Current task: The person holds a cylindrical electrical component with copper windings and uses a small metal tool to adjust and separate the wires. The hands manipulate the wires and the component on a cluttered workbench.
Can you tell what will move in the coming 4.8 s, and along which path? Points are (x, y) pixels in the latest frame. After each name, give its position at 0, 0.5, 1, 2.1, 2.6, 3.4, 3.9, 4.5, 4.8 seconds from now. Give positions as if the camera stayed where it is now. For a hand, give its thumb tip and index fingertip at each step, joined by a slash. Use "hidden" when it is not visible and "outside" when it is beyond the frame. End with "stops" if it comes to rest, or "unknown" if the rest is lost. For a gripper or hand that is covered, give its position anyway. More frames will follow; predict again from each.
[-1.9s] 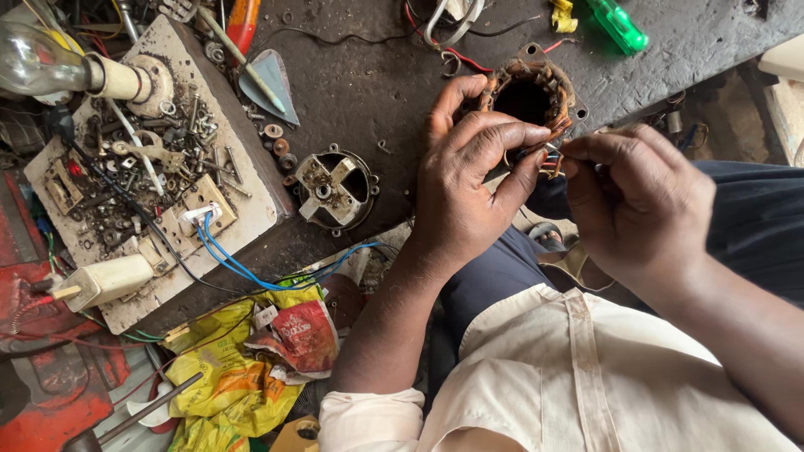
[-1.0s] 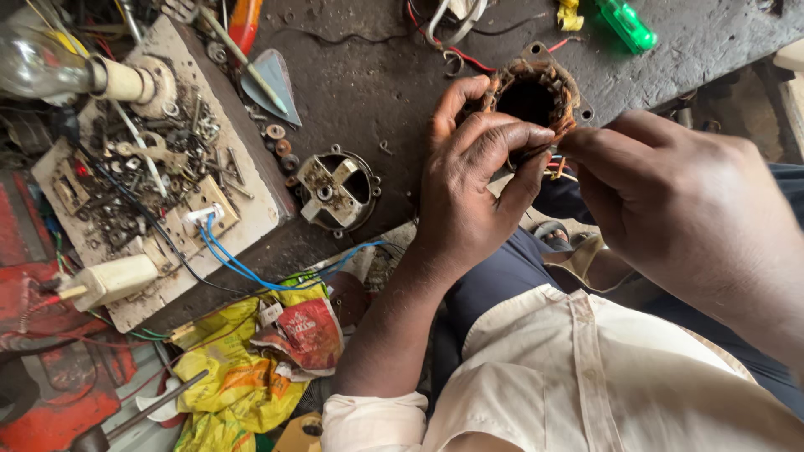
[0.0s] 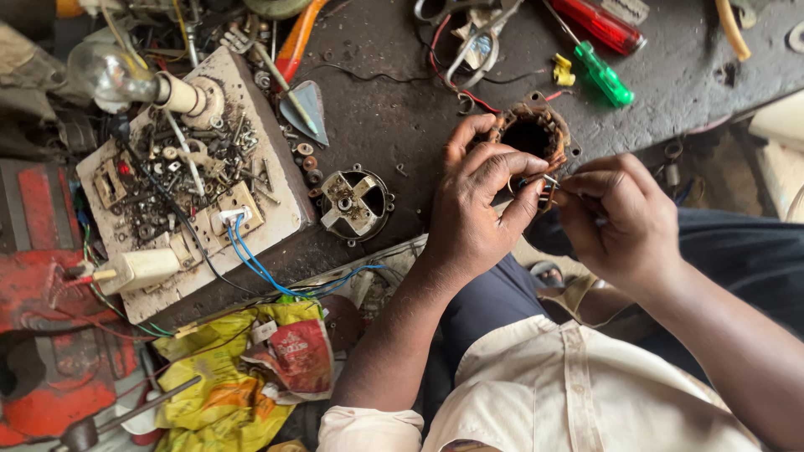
small thin metal tool with red handle: (555, 183) (547, 191) (542, 183) hidden hidden (550, 178) (639, 181) (582, 161) (582, 170)
right hand: (561, 194)/(573, 186) (565, 200)/(555, 185) (562, 196)/(553, 184) (572, 206)/(548, 186) (566, 195)/(543, 178) (564, 190)/(554, 181) (614, 173)/(635, 164) (578, 181)/(581, 123) (581, 179)/(583, 137)

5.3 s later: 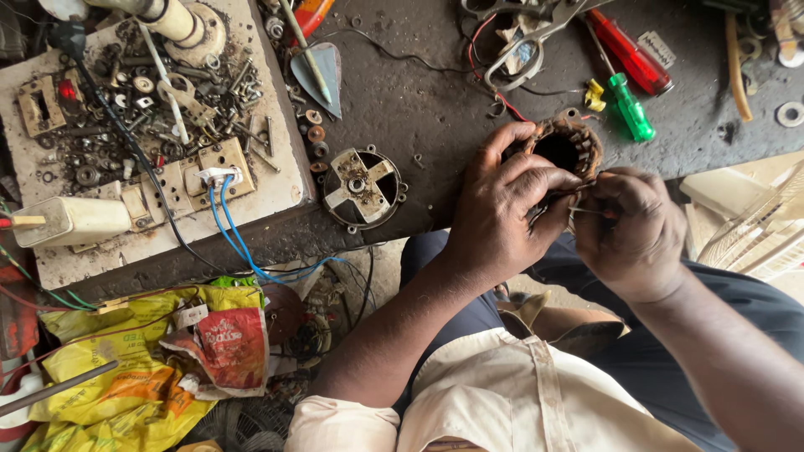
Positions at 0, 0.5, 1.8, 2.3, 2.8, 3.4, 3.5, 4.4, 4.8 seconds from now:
small thin metal tool with red handle: (597, 212) (599, 197) (593, 203) (592, 196) (583, 201) (590, 202) (594, 211) hidden hidden
right hand: (586, 193)/(609, 178) (587, 198)/(615, 156) (586, 205)/(597, 160) (585, 200)/(586, 182) (576, 205)/(581, 179) (591, 203)/(585, 176) (587, 200)/(581, 177) (587, 205)/(576, 187) (595, 205)/(581, 184)

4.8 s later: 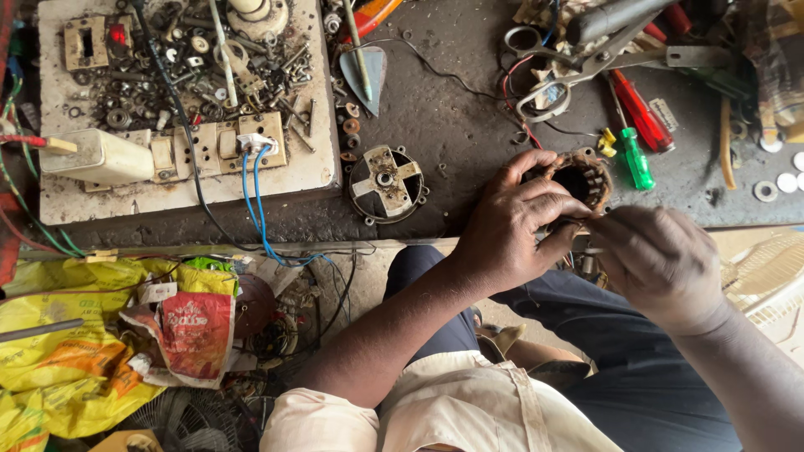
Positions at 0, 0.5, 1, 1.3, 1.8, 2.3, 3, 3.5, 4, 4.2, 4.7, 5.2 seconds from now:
cylindrical motor stator with copper windings: (575, 185) (587, 177) (584, 193) (577, 203) (580, 163) (588, 78) (612, 130) (631, 170) (618, 207) (625, 226) (631, 235) (591, 215)
small thin metal tool with red handle: hidden hidden (632, 395) (552, 336) hidden hidden hidden hidden (561, 317) (605, 318) (656, 342) (612, 323)
left hand: (574, 230)/(584, 210) (580, 216)/(588, 205) (577, 224)/(587, 212) (566, 235)/(576, 224) (567, 204)/(574, 191) (585, 123)/(591, 107) (590, 167)/(597, 155) (608, 217)/(619, 204) (600, 242)/(615, 232) (606, 273)/(620, 261) (617, 290)/(632, 276) (582, 263)/(591, 251)
right hand: (600, 239)/(593, 216) (722, 381)/(726, 377) (629, 409)/(635, 398) (552, 345)/(551, 331) (482, 255)/(482, 254) (461, 209)/(461, 208) (446, 203)/(447, 199) (442, 242)/(441, 233) (564, 328)/(558, 309) (611, 330)/(601, 311) (635, 340)/(641, 318) (596, 332)/(598, 303)

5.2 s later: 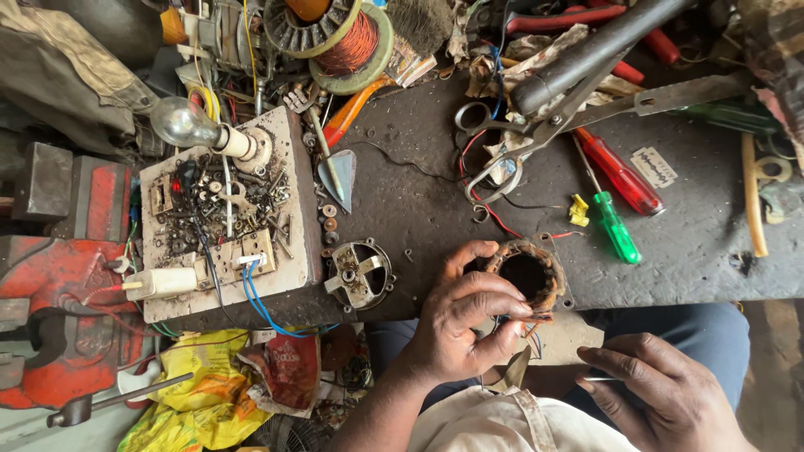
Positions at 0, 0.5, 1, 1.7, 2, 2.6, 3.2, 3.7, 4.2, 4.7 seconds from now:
small thin metal tool with red handle: (603, 379) (600, 376) (592, 350) (565, 322) (571, 327) (576, 345) (579, 358) (575, 332) (578, 346) (575, 337)
left hand: (518, 324)/(520, 312) (520, 311)/(520, 302) (534, 319)/(526, 311) (528, 321)/(523, 314) (525, 322)/(522, 315) (516, 324)/(518, 317) stops
right hand: (586, 386)/(587, 355) (591, 389)/(592, 356) (608, 369)/(605, 336) (592, 343)/(592, 319) (590, 341)/(594, 324) (594, 338)/(592, 327) (569, 343)/(573, 323) (559, 321)/(566, 305) (565, 321)/(566, 312) (558, 317)/(564, 304)

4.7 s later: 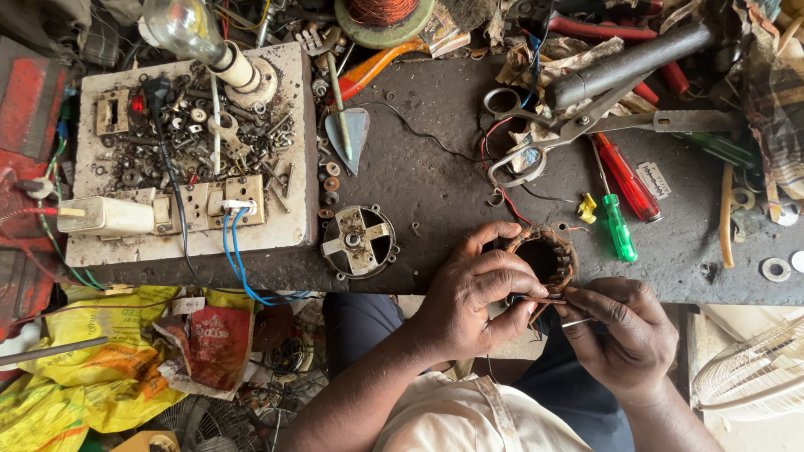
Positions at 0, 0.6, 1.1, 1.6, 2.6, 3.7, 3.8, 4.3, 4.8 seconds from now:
small thin metal tool with red handle: (579, 323) (591, 324) (579, 302) (586, 301) (583, 300) (581, 296) (582, 297) (602, 311) (593, 335)
right hand: (561, 303)/(574, 291) (564, 313)/(593, 287) (589, 314)/(596, 310) (589, 307)/(598, 301) (588, 304)/(597, 301) (592, 310)/(594, 302) (593, 308)/(594, 302) (607, 322)/(610, 306) (565, 310)/(577, 297)

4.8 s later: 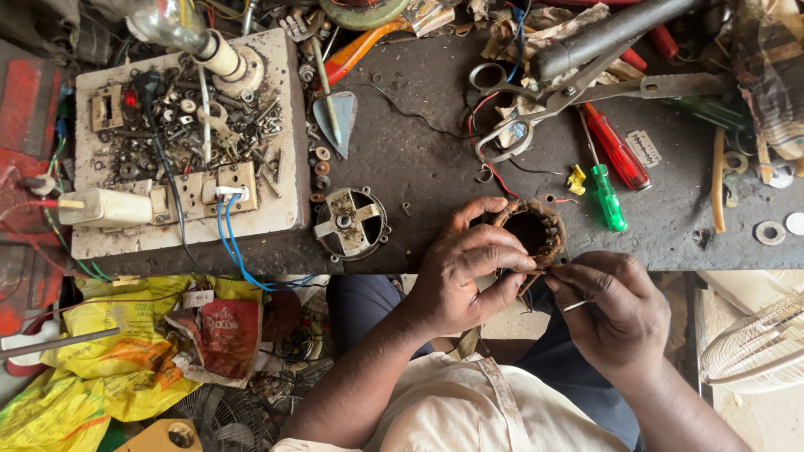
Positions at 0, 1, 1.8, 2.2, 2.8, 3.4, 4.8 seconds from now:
small thin metal tool with red handle: (578, 305) (611, 270) (548, 283) (546, 282) (543, 278) (532, 273) (586, 281)
right hand: (551, 283)/(561, 268) (585, 293)/(597, 264) (565, 304)/(557, 285) (563, 302)/(555, 282) (559, 302)/(546, 279) (550, 288)/(548, 281) (564, 284)/(581, 265)

